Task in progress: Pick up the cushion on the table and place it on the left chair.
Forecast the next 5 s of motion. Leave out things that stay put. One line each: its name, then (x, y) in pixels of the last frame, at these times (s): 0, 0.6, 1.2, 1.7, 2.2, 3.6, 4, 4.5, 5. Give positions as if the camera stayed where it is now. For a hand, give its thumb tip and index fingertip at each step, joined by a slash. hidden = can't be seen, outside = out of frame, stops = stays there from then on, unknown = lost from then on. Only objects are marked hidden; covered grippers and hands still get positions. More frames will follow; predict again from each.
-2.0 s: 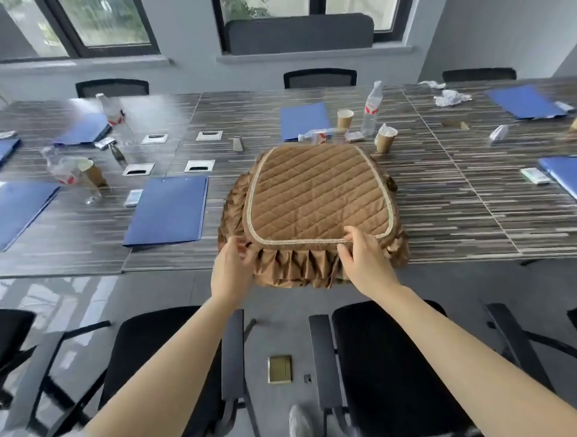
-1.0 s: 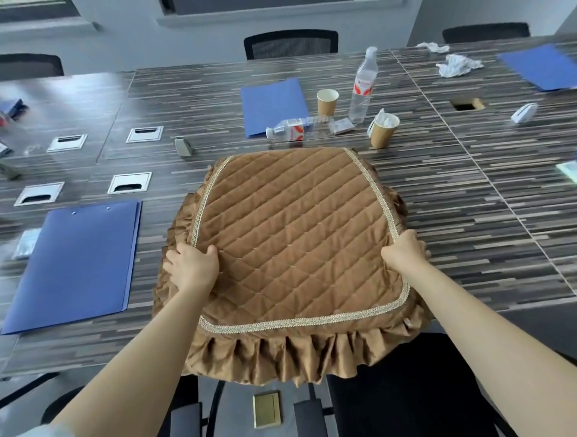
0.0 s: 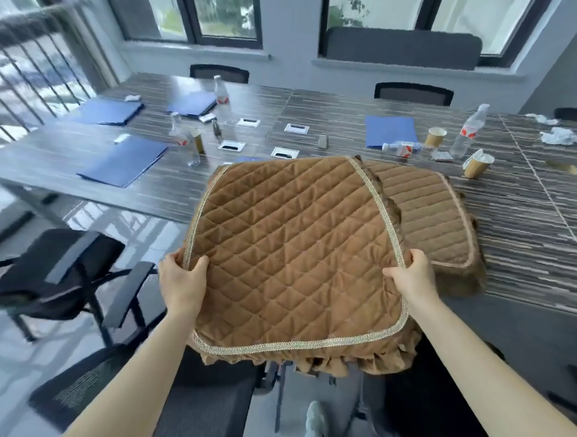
brown quilted ruffled cushion: (296, 257) outside outside outside outside outside outside (8, 233) (33, 242)
left hand: (204, 254)/(184, 252) outside outside outside outside outside outside outside outside
right hand: (383, 270)/(398, 255) (59, 363)/(69, 336) outside outside outside outside (0, 191)/(9, 185) (44, 232)/(43, 233) (80, 229)/(97, 225)

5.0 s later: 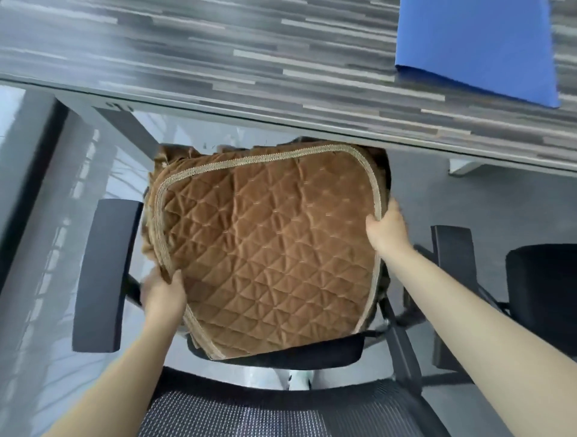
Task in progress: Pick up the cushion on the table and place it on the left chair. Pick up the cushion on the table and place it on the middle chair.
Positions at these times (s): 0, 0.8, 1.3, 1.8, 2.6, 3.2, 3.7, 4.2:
left hand: (177, 271)/(171, 268) (206, 300)/(191, 299) (197, 305)/(179, 269) (247, 243)/(236, 218) (242, 216)/(230, 195) (260, 239)/(250, 219) outside/(453, 428) unknown
right hand: (374, 214)/(394, 197) (355, 284)/(360, 281) (364, 297)/(366, 282) (306, 246)/(308, 220) (304, 210)/(308, 190) (316, 251)/(327, 226) outside unknown

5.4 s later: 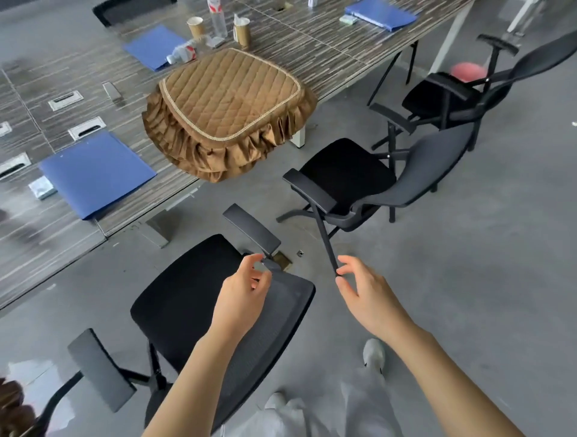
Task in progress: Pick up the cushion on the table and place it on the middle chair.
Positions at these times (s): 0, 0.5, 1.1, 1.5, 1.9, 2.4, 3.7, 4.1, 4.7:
brown quilted ruffled cushion: (231, 95) (231, 95) (231, 109) (235, 132) (235, 136) (239, 127) (150, 232) (160, 283) (119, 255)
left hand: (267, 271)/(266, 255) (314, 196)/(313, 194) (227, 113)/(225, 116) (200, 119)/(188, 130) (196, 109)/(191, 119) (190, 90)/(191, 98) (105, 271)/(16, 267) (62, 267)/(52, 287) outside
right hand: (339, 276)/(339, 256) (364, 161)/(353, 153) (293, 74)/(289, 77) (289, 77)/(296, 77) (284, 73)/(295, 82) (305, 44)/(307, 43) (167, 127)/(143, 117) (73, 178)/(27, 182) (194, 185)/(191, 166)

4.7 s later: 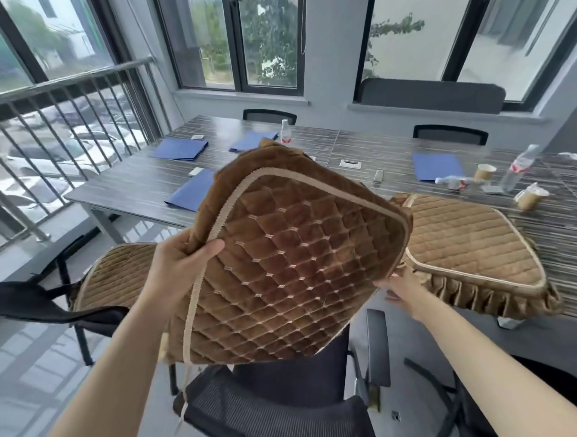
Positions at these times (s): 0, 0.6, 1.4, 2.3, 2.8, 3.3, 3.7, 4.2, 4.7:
brown quilted ruffled cushion: (288, 266) (307, 263) (291, 314) (288, 319) (290, 334) (290, 329) (290, 327) (291, 333) (290, 327)
left hand: (223, 242)/(219, 240) (220, 271)/(216, 258) (230, 317)/(229, 314) (247, 317)/(240, 313) (241, 333)/(239, 333) (241, 320)/(239, 314) (270, 341)/(268, 323) (273, 330)/(262, 316) (278, 310)/(271, 297)
right hand: (372, 283)/(382, 269) (380, 266)/(392, 249) (349, 319)/(366, 309) (333, 298)/(341, 283) (346, 350)/(352, 349) (347, 341)/(352, 340) (321, 342)/(327, 330) (313, 344)/(319, 330) (312, 315)/(318, 299)

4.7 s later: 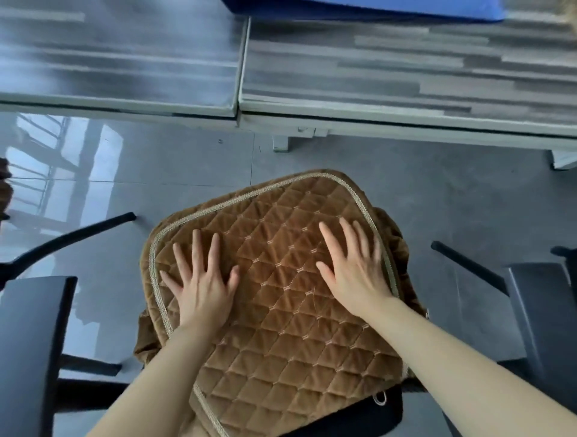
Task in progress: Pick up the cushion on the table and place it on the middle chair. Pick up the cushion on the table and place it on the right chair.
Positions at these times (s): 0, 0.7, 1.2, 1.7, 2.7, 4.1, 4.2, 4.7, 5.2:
brown quilted ruffled cushion: (275, 302) (261, 291) stops
left hand: (238, 266)/(214, 236) (232, 283)/(225, 258) outside unknown
right hand: (320, 262)/(327, 222) (329, 266)/(340, 248) outside unknown

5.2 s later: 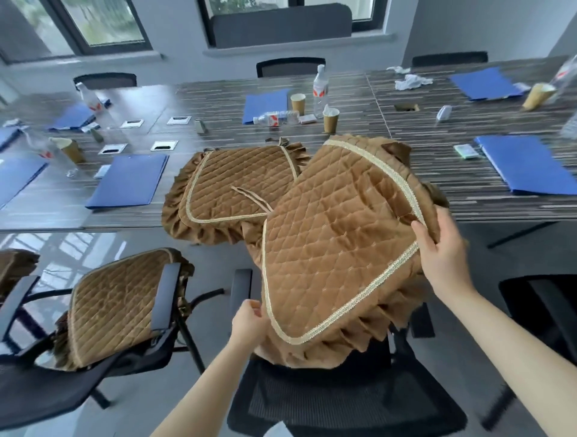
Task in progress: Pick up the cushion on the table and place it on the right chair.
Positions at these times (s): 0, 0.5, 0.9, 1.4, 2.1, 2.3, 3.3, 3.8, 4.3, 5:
brown quilted ruffled cushion: (341, 241) (372, 285) (341, 290) (316, 234) (324, 237) (330, 251) (328, 289) (319, 297) stops
left hand: (273, 315)/(262, 308) (308, 273)/(304, 241) (306, 266)/(299, 271) (252, 228)/(249, 234) (237, 245)/(237, 239) (254, 264)/(250, 259) (274, 291)/(266, 294) (272, 303)/(262, 302) (269, 308)/(265, 307) (308, 321)/(290, 296)
right hand: (415, 221)/(416, 212) (383, 245)/(377, 231) (401, 241)/(396, 202) (413, 292)/(431, 280) (408, 234)/(425, 215) (409, 243)/(418, 228) (382, 265)/(389, 261) (368, 268)/(373, 257) (375, 298)/(376, 300) (368, 305)/(371, 296)

